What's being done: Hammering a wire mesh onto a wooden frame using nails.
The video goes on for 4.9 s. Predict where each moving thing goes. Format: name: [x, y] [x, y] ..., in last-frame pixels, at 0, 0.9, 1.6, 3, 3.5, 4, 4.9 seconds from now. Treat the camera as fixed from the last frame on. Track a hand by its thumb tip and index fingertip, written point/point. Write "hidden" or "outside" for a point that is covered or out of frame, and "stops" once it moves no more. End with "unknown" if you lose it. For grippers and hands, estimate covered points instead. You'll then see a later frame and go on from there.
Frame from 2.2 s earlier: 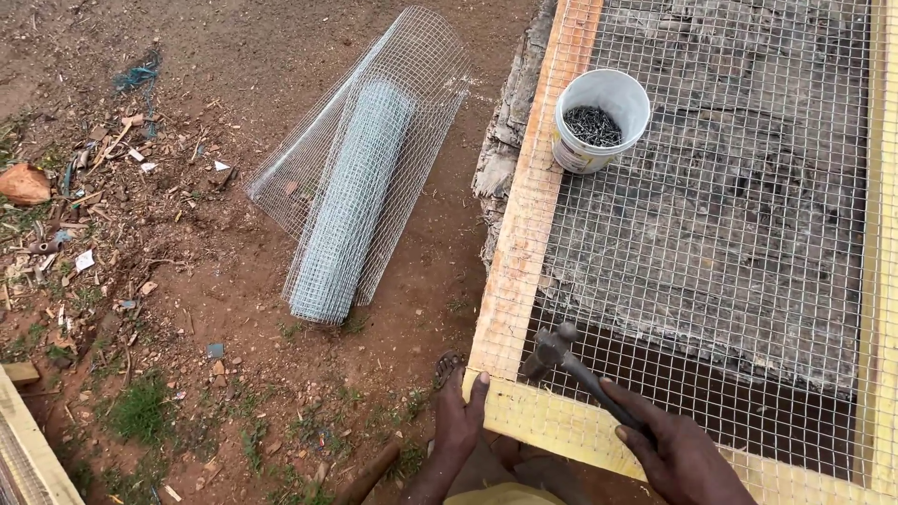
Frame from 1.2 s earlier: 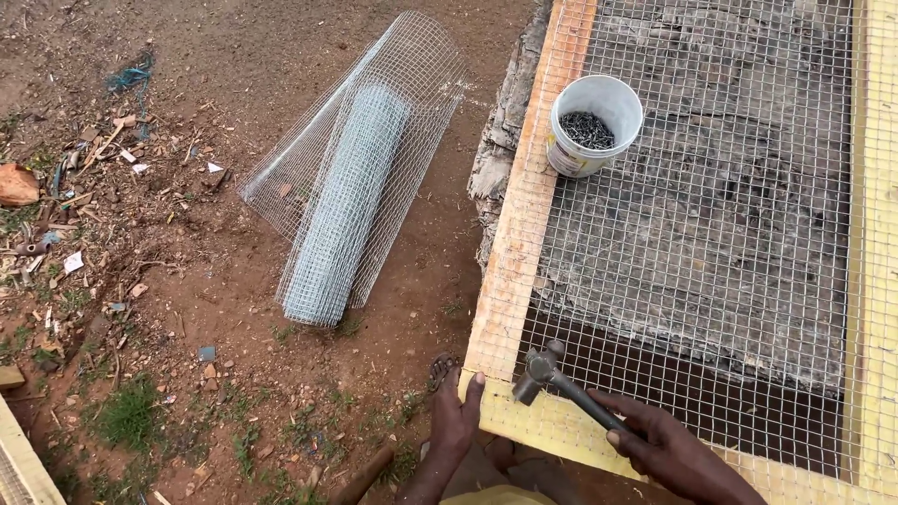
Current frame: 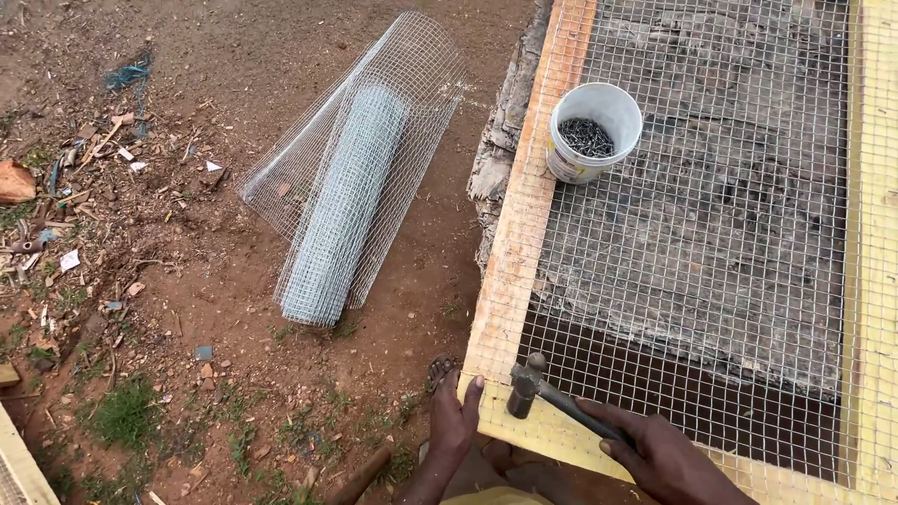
ball-peen hammer with dark handle: [560, 401] [558, 410] [550, 422] [674, 500] [700, 483] [724, 468] [745, 504]
white plastic tub of nails: [593, 133] [593, 133] [593, 133] [593, 133] [577, 156] [544, 208] [535, 229]
left hand: [480, 372]/[477, 372] [481, 371]/[477, 372] [482, 370]/[475, 371] [566, 198]/[553, 129] [557, 194]/[541, 178] [525, 256]/[506, 223] [535, 217]/[533, 223]
right hand: [602, 442]/[587, 399] [601, 466]/[580, 426] [590, 465]/[572, 426] outside unknown

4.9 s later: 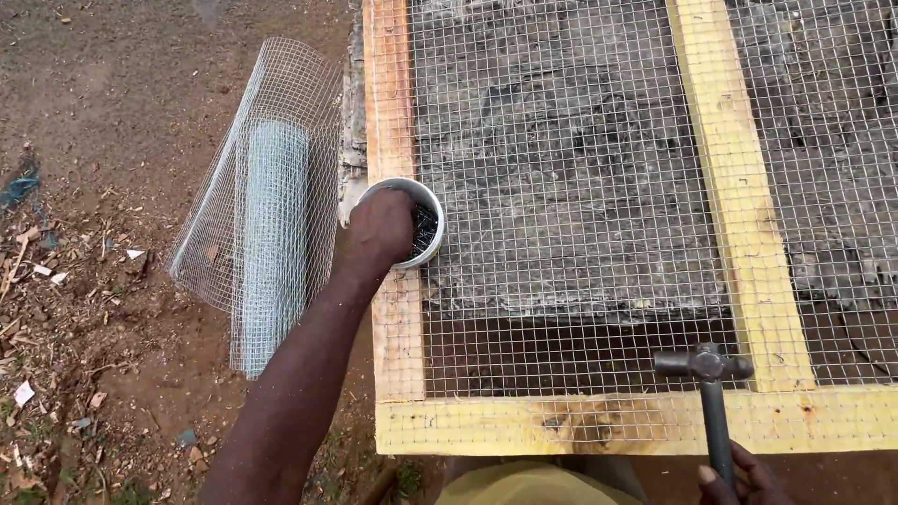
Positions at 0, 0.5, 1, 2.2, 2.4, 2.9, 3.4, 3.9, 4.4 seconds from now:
ball-peen hammer with dark handle: [713, 407] [699, 387] [689, 379] [679, 374] [678, 373] [679, 369] [672, 365] [664, 361] [656, 366]
small steel nail: hidden hidden hidden hidden [389, 206] [390, 212] [424, 295] [479, 391] [497, 411]
left hand: [403, 209]/[407, 214] [407, 213]/[407, 219] [404, 215]/[402, 219] [391, 216]/[392, 210] [383, 215]/[389, 201] [390, 212]/[392, 206] [420, 290]/[419, 279] [478, 390]/[474, 386] [503, 416]/[495, 405]
right hand: [705, 471]/[729, 450] [706, 447]/[721, 423] [705, 441]/[715, 415] [694, 430]/[705, 404] stops

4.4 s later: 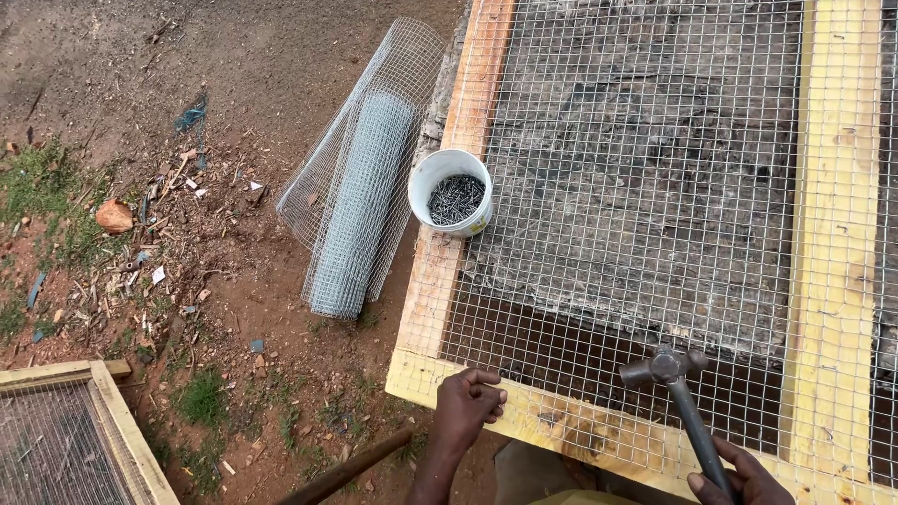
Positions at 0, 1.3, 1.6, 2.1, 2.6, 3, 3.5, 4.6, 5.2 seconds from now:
ball-peen hammer with dark handle: [686, 405] [675, 397] [668, 393] [661, 389] [661, 388] [660, 390] [660, 389] [614, 382] [568, 382]
right hand: [691, 469]/[713, 445] [684, 457]/[702, 433] [680, 457]/[698, 430] [677, 454]/[691, 422] [673, 454]/[688, 423] [672, 451]/[689, 424] [673, 451]/[689, 424] [632, 441]/[645, 405] [602, 433]/[592, 388]

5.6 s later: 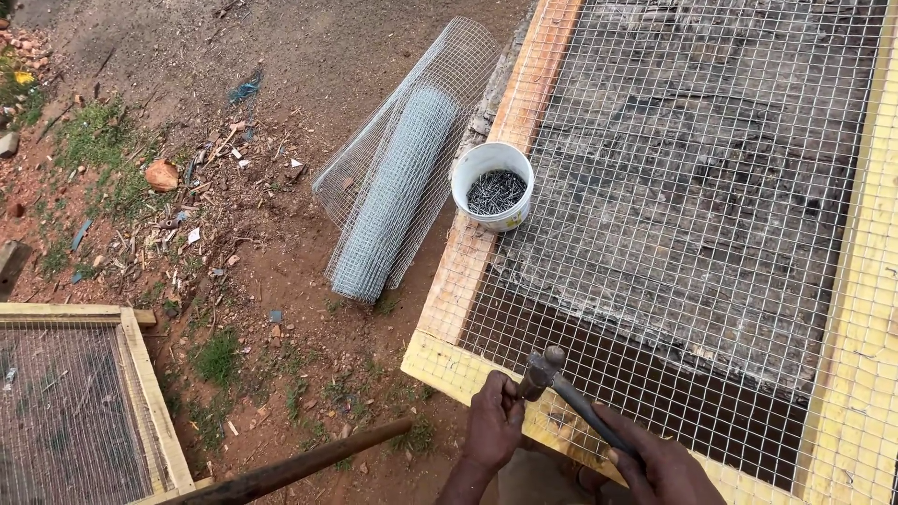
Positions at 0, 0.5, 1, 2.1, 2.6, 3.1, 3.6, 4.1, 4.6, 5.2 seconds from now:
ball-peen hammer with dark handle: [577, 401] [588, 389] [578, 402] [564, 405] [563, 400] [566, 397] [576, 378] [588, 371] [565, 401] [573, 373]
left hand: [518, 401]/[510, 395] [521, 401]/[512, 396] [519, 402]/[512, 397] [469, 386]/[423, 392] [469, 387]/[470, 392] [468, 389]/[474, 396] [470, 385]/[474, 394] [472, 383]/[474, 387] stops
right hand: [607, 454]/[598, 403] [616, 449]/[604, 399] [614, 453]/[600, 404] [600, 451]/[585, 404] [603, 449]/[588, 408] [600, 447]/[588, 401] [602, 434]/[593, 388] [615, 422]/[612, 387] [601, 440]/[592, 406] [602, 431]/[587, 383]

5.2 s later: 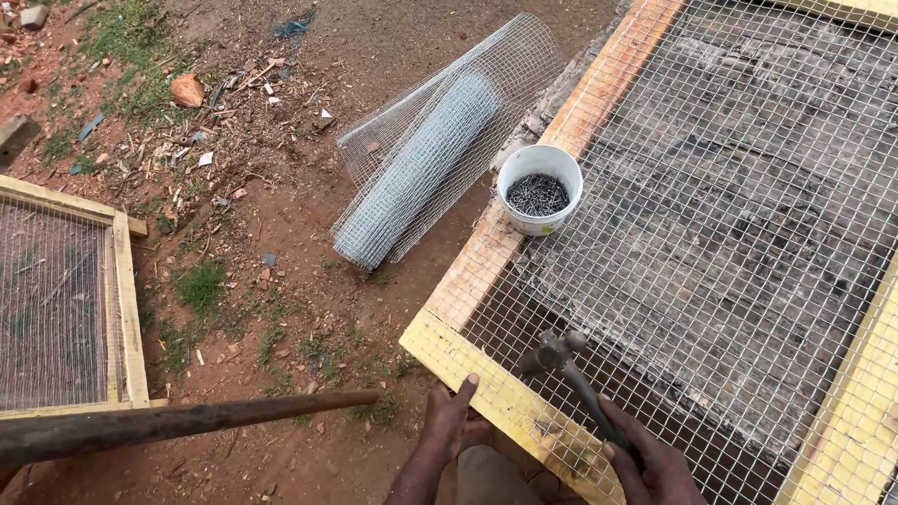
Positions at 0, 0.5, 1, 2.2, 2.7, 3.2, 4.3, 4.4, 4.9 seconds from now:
ball-peen hammer with dark handle: [584, 391] [570, 396] [546, 422] [594, 391] [649, 439] [709, 490] outside outside outside
white plastic tub of nails: [540, 189] [540, 189] [540, 189] [540, 189] [540, 189] [540, 189] [520, 196] [515, 195] [526, 205]
left hand: [475, 375]/[471, 378] [475, 374]/[471, 377] [477, 379]/[473, 378] [478, 374]/[462, 382] [510, 217]/[516, 192] [543, 199]/[553, 189] [515, 193]/[506, 186] [511, 189]/[507, 175] [507, 194]/[512, 186]
right hand: [601, 453]/[595, 405] [593, 455]/[588, 411] [591, 473]/[573, 433] [612, 447]/[620, 410] unknown

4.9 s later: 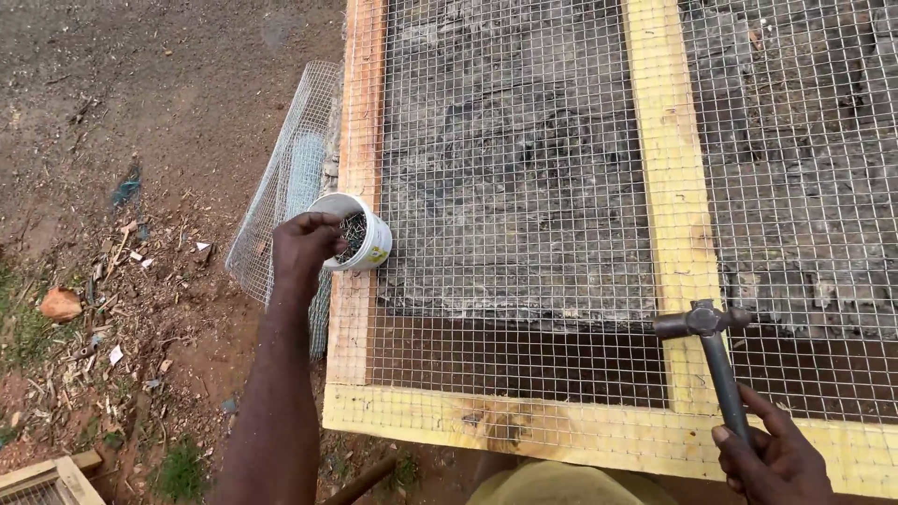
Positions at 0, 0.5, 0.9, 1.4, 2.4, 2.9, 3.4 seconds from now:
ball-peen hammer with dark handle: [718, 362] [702, 374] [662, 362] [660, 358] [631, 379] [601, 397] [597, 391]
small steel nail: [341, 229] [517, 373] [535, 391] [532, 413] stops
left hand: [335, 231]/[337, 222] [512, 372]/[520, 366] [533, 396]/[536, 386] [529, 415]/[531, 413] [533, 416]/[536, 410] [535, 419]/[531, 401] [532, 421]/[534, 412]
right hand: [715, 430]/[737, 392] [698, 436]/[723, 405] [673, 423]/[686, 387] [686, 416]/[688, 376] [656, 439]/[658, 394] [637, 454]/[628, 400] [636, 450]/[626, 397]

